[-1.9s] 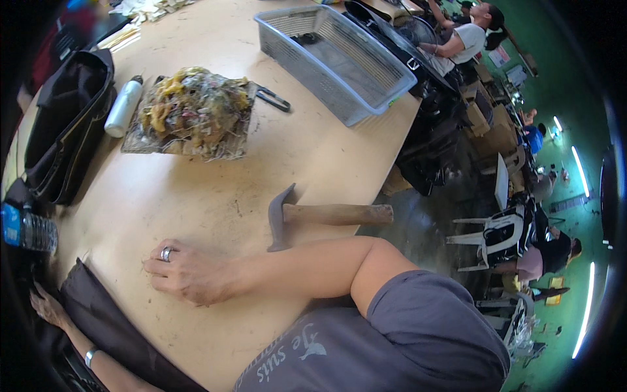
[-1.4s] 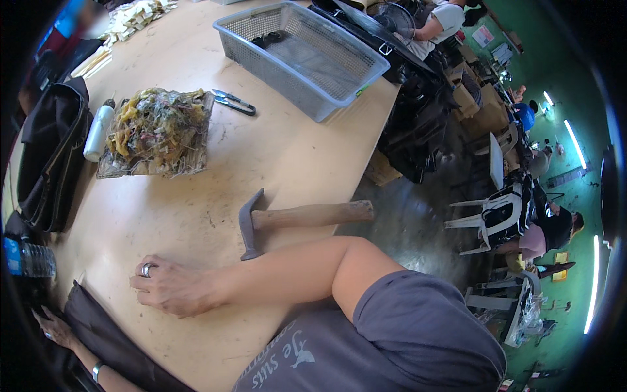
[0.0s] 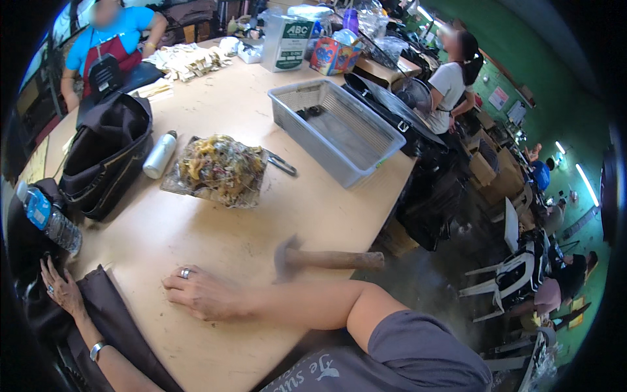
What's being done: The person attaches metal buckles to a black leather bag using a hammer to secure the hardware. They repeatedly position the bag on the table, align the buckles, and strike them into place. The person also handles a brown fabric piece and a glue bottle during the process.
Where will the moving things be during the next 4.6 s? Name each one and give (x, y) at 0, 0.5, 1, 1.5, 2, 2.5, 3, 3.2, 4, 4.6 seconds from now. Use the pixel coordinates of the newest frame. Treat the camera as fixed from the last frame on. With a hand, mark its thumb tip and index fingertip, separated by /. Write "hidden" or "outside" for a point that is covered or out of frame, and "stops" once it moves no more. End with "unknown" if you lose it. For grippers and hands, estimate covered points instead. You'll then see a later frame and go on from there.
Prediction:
brown fabric bag lining with black leather trim: (44, 314) (44, 314) (44, 314) (44, 314) (44, 314) (44, 314) (47, 311) (40, 299) (72, 347) (95, 318)
left hand: (59, 270)/(46, 255) (57, 267)/(45, 253) (66, 267)/(51, 251) (71, 260)/(55, 248) (72, 259)/(57, 247) (62, 261)/(45, 250) (35, 264)/(33, 267) unknown
right hand: (184, 307)/(177, 301) (183, 308)/(176, 302) (195, 303)/(180, 296) (202, 295)/(187, 290) (202, 295)/(187, 289) (199, 298)/(185, 292) (196, 303)/(183, 296) (192, 300)/(181, 294) (196, 290)/(182, 284) (198, 295)/(183, 289)

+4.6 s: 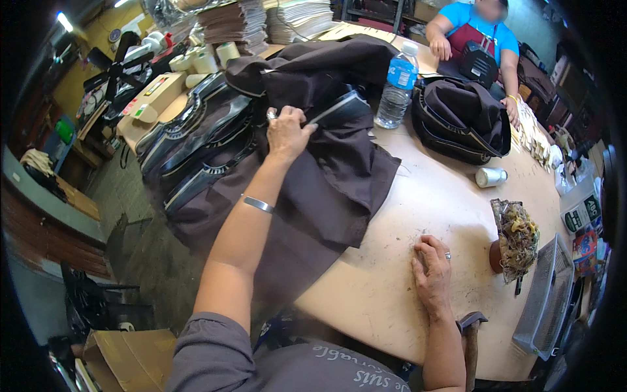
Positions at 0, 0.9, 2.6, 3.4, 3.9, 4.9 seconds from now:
brown fabric bag lining with black leather trim: (328, 157) (316, 126) (324, 110) (335, 102) (342, 67) (335, 80)
brown fabric bag lining with black leather trim: (274, 240) (274, 240) (274, 240) (274, 240) (274, 240) (291, 197)
dark brown fabric piece: (333, 59) (333, 59) (306, 52) (301, 30) stops
left hand: (314, 128)/(302, 122) (303, 60)/(295, 52) (276, 3)/(278, 3) (326, 104)/(339, 79) (329, 54)/(319, 35) (262, 119)/(258, 115)
right hand: (418, 262)/(421, 249) (414, 270)/(417, 254) (416, 271)/(419, 258) (419, 268)/(421, 256) (423, 273)/(424, 261) (415, 261)/(416, 251)

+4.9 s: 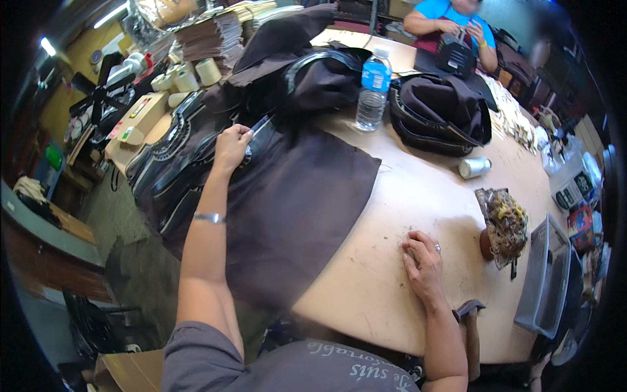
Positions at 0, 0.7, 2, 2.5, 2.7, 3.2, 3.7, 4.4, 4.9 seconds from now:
brown fabric bag lining with black leather trim: (284, 206) (352, 270) (351, 289) (347, 284) (342, 296) (373, 276) (466, 166) (372, 262) (383, 251)
left hand: (251, 133)/(246, 129) (274, 278)/(295, 252) (348, 252)/(351, 233) (337, 237)/(337, 213) (303, 234)/(311, 201) (357, 192)/(359, 149) (305, 190)/(317, 147) (278, 235)/(287, 207) (282, 234)/(291, 208)
right hand: (408, 258)/(409, 248) (384, 253)/(398, 230) (396, 274)/(395, 256) (498, 234)/(526, 218) (469, 241)/(497, 212) (335, 316)/(341, 246) (479, 214)/(498, 168) (502, 258)/(503, 238) (593, 259)/(592, 245)

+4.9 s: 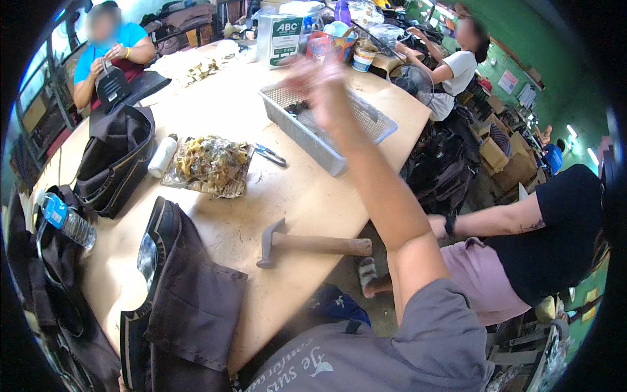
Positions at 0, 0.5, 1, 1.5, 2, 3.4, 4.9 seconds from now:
brown fabric bag lining with black leather trim: (181, 299) (189, 321) (192, 320) (188, 318) (205, 312) (185, 307) (185, 307)
white glue bottle: (163, 156) (163, 156) (163, 156) (163, 156) (163, 156) (162, 167) (204, 272)
left hand: (141, 376)/(126, 356) outside/(135, 370) outside/(153, 387) outside outside outside (191, 286)/(170, 267)
right hand: (311, 53)/(303, 48) (210, 222)/(196, 215) (168, 211)/(157, 209) (143, 219)/(126, 210) (230, 212)/(215, 203) (162, 159)/(156, 160) (228, 191)/(202, 163)

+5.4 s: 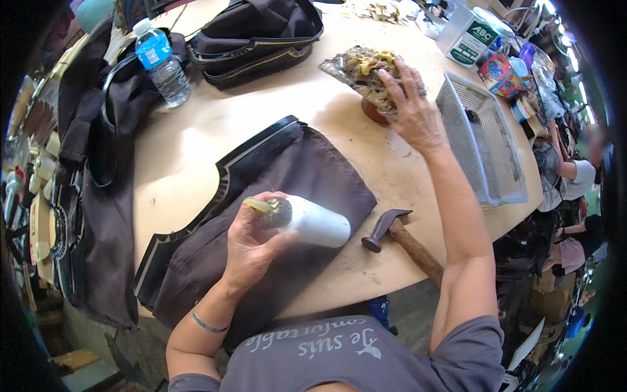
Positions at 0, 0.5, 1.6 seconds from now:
brown fabric bag lining with black leather trim: (255, 225) (255, 225) (279, 234)
white glue bottle: (308, 220) (306, 211) (358, 120)
left hand: (299, 238)/(280, 195) (287, 220)/(270, 187) (251, 179)/(257, 156)
right hand: (389, 107)/(383, 72) (356, 223)/(359, 140) (377, 128)/(385, 105)

